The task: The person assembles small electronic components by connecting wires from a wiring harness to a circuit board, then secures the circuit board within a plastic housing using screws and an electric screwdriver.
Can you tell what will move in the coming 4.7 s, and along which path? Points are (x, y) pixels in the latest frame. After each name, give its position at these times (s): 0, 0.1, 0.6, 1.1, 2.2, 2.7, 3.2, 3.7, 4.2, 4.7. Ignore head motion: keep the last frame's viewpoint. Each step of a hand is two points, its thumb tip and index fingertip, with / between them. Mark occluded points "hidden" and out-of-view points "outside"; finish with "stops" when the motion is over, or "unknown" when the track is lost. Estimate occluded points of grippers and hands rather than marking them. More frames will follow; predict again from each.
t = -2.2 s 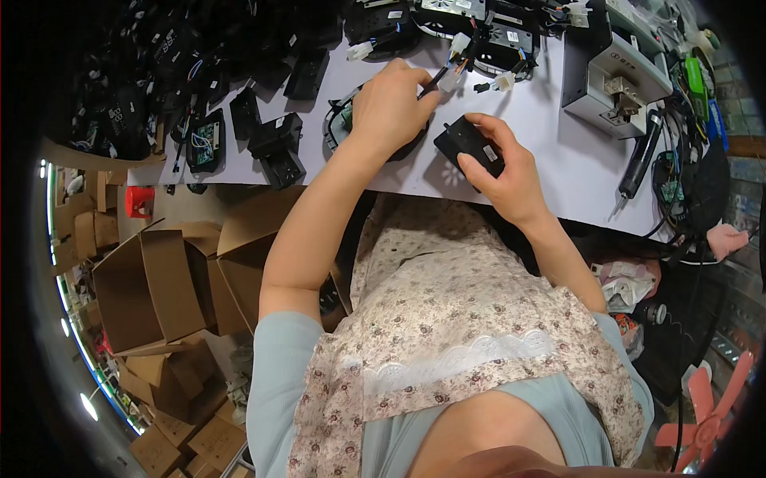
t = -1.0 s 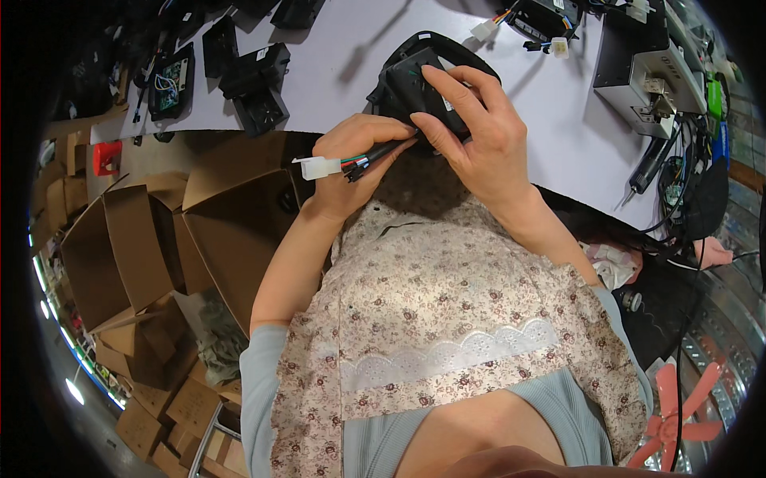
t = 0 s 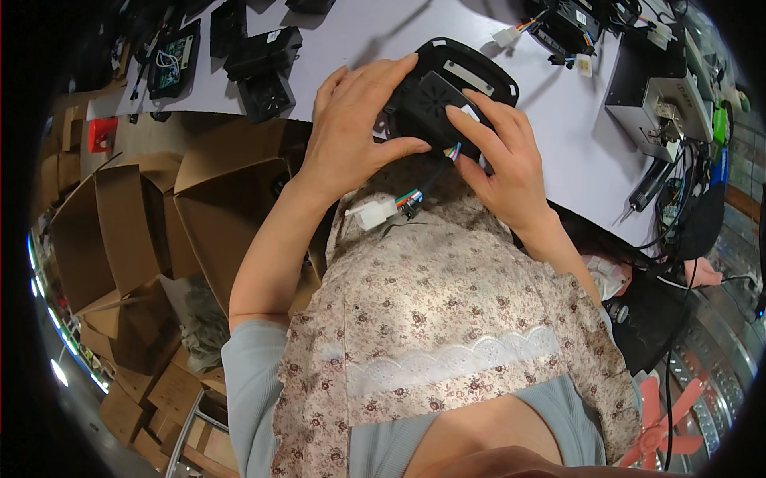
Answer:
black oval housing with wiring harness: (452, 98) (454, 98) (452, 96) (452, 94) (456, 126) (449, 136) (451, 143) (449, 136) (368, 77) (214, 64)
black rectangular vented cover: (440, 110) (441, 113) (440, 112) (439, 106) (442, 147) (437, 152) (442, 167) (443, 158) (353, 101) (224, 63)
left hand: (419, 148)/(410, 58) (423, 151)/(413, 58) (424, 152)/(410, 56) (425, 129)/(396, 42) (433, 166)/(432, 80) (433, 183)/(437, 122) (438, 192)/(453, 136) (409, 154)/(384, 76) (323, 100)/(329, 26) (191, 108)/(205, 69)
right hand: (459, 157)/(449, 113) (463, 161)/(452, 117) (467, 160)/(451, 113) (471, 149)/(455, 107) (478, 149)/(481, 110) (466, 162)/(480, 112) (480, 171)/(481, 116) (470, 162)/(476, 112) (477, 160)/(476, 109) outside

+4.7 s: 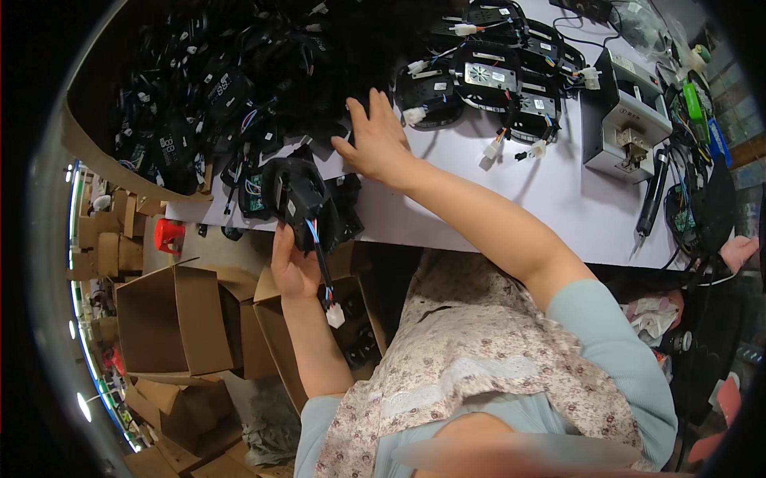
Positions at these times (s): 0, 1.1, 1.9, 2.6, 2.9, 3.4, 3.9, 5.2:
black oval housing with wiring harness: (297, 201) (281, 201) (255, 107) (263, 88) (336, 70) (363, 90) (372, 86) (464, 129)
black rectangular vented cover: (304, 201) (286, 197) (258, 109) (267, 84) (332, 75) (361, 91) (372, 88) (465, 130)
black oval housing with wiring harness: (254, 191) (254, 191) (254, 191) (254, 191) (254, 191) (254, 191) (254, 191) (515, 246)
black rectangular vented cover: (342, 191) (342, 191) (342, 191) (342, 191) (342, 191) (342, 191) (342, 191) (558, 187)
black rectangular vented cover: (352, 142) (352, 142) (347, 180) (385, 167) (408, 169) stops
black rectangular cover with white label: hidden (347, 97) (350, 127) (334, 126) (344, 152) (346, 164) (352, 159) (342, 156)
left hand: (284, 231)/(289, 203) (273, 230)/(276, 206) (247, 138)/(253, 124) (255, 103)/(242, 110) (307, 78)/(309, 74) (349, 83)/(349, 81) (345, 85)/(330, 77) (481, 281)/(501, 272)
right hand: (336, 141)/(352, 98) (325, 122)/(342, 94) (343, 142)/(340, 116) (349, 163)/(324, 142) (366, 169)/(337, 157) (369, 174)/(336, 163) (367, 163)/(341, 150) (572, 203)/(557, 173)

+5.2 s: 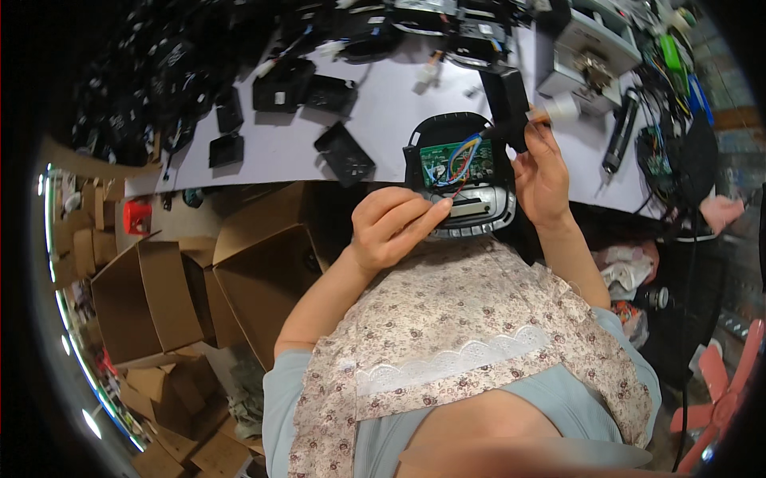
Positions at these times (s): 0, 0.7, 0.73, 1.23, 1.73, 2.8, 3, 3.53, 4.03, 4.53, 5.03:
black oval housing with wiring harness: (460, 173) (493, 166) (497, 163) (451, 144) (446, 141) (449, 154) (451, 152) (448, 155) (442, 155) (444, 153) (477, 130)
black rectangular vented cover: (506, 105) (599, 120) (610, 126) (478, 135) (454, 139) (450, 159) (449, 164) (447, 169) (440, 168) (442, 165) (478, 138)
left hand: (424, 214)/(443, 201) (472, 147)/(465, 138) (464, 139)/(452, 134) (454, 184)/(450, 176) (449, 188)/(450, 183) (440, 195)/(411, 142) (442, 197)/(408, 136) (440, 194)/(424, 143) (427, 187)/(414, 147) (429, 188)/(418, 143) (473, 166)/(487, 133)
right hand: (528, 128)/(511, 99) (599, 151)/(610, 117) (608, 158)/(618, 121) (483, 170)/(494, 132) (458, 176)/(466, 136) (477, 188)/(462, 153) (481, 190)/(461, 157) (482, 189)/(460, 158) (484, 193)/(491, 140) (467, 160)/(495, 149) (513, 129)/(530, 103)

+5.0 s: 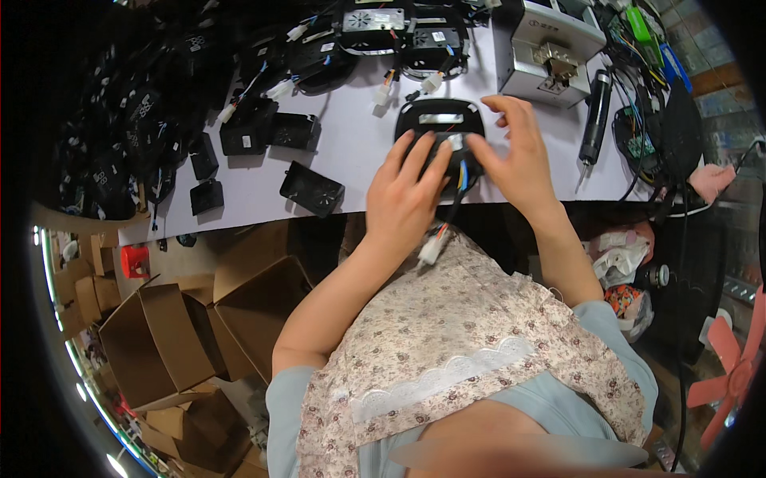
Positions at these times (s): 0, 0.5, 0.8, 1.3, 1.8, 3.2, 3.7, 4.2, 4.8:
black oval housing with wiring harness: (439, 143) (456, 109) stops
black rectangular vented cover: (440, 152) (459, 118) (460, 119) (458, 108) stops
black rectangular vented cover: (312, 189) (312, 189) (312, 189) (312, 189) (323, 195) (370, 167) (378, 168) (345, 170) (315, 171)
black oval housing with wiring harness: hidden hidden hidden (153, 186) (159, 182) (303, 179) (324, 172) (329, 178) (310, 187)
left hand: (440, 180)/(449, 146) (459, 142)/(461, 114) (462, 161)/(464, 125) (230, 187)/(190, 192) (162, 144)/(157, 146) (314, 197)/(312, 159) (307, 166)/(308, 165) (325, 188)/(319, 183) (328, 210)/(320, 202)
right hand: (474, 137)/(489, 107) (498, 144)/(482, 117) (504, 147)/(483, 114) (343, 233)/(309, 201) (338, 211)/(326, 156) (379, 195)/(378, 135) (370, 163)/(395, 91) (345, 150)/(342, 122) (314, 173)/(307, 145)

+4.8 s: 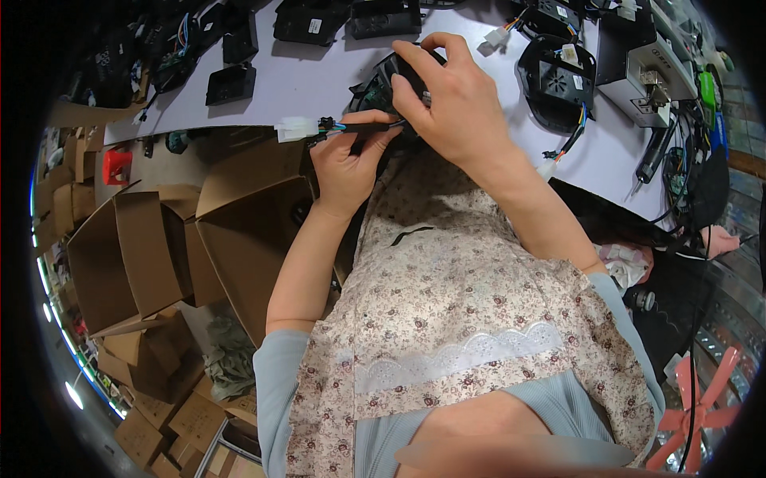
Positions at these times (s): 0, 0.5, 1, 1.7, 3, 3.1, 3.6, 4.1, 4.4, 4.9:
black rectangular vented cover: (413, 81) (397, 84) (389, 106) (402, 122) (460, 76) (480, 64) (473, 50) stops
black rectangular vented cover: (230, 85) (230, 85) (230, 85) (230, 85) (230, 85) (230, 85) (230, 85) (231, 87) (243, 95) (268, 101)
black oval housing with wiring harness: (393, 98) (393, 101) (400, 107) (411, 110) (458, 66) (477, 56) (470, 50) stops
black oval housing with wiring harness: (175, 65) (175, 65) (175, 65) (175, 65) (175, 65) (175, 65) (175, 65) (180, 53) (188, 53) (177, 59)
left hand: (391, 132)/(387, 119) (399, 130)/(383, 120) (399, 145)/(395, 135) (407, 151)/(388, 90) (450, 100)/(455, 55) (470, 86)/(474, 44) (200, 77)/(181, 75) (206, 24)/(184, 28) (204, 18)/(196, 17) (182, 16)/(177, 12)
right hand: (400, 85)/(402, 51) (400, 95)/(400, 56) (412, 151)/(389, 104) (435, 152)/(413, 123) (472, 164)/(453, 129) (478, 172)/(455, 146) (346, 177)/(322, 166) (253, 112)/(244, 92) (261, 112)/(265, 95) (287, 129)/(276, 62)

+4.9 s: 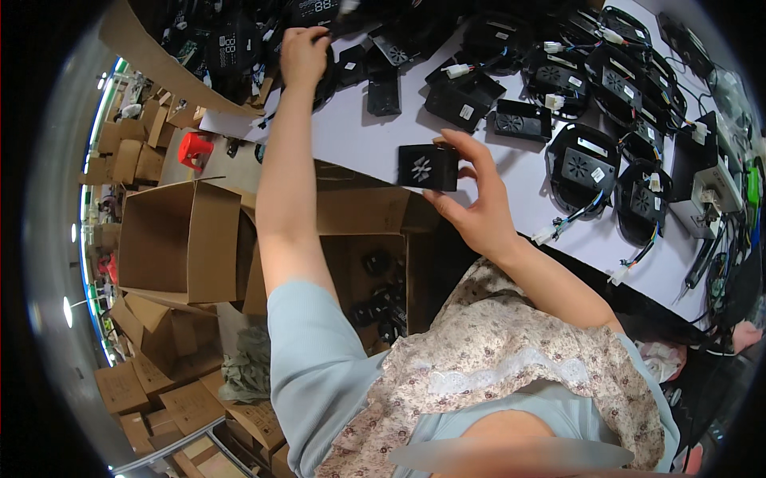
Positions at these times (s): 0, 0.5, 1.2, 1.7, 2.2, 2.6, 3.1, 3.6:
black rectangular vented cover: (427, 167) (491, 166) (523, 163) (513, 162) (479, 173) (481, 172) (483, 198) (484, 206)
black oval housing with wiring harness: (316, 79) (424, 151) (466, 184) (488, 176) (500, 180) (499, 183) (496, 194) (499, 200)
left hand: (328, 38)/(322, 31) (388, 182)/(393, 175) (445, 199)/(440, 193) (462, 193)/(456, 181) (470, 204)/(461, 196) (466, 213)/(464, 201) (477, 222)/(465, 192) (479, 229)/(490, 174)
right hand: (433, 196)/(443, 136) (481, 217)/(462, 196) (511, 188)/(530, 149) (521, 173)/(528, 143) (485, 198)/(485, 162) (483, 204)/(482, 168) (478, 229)/(474, 192) (503, 235)/(493, 202)

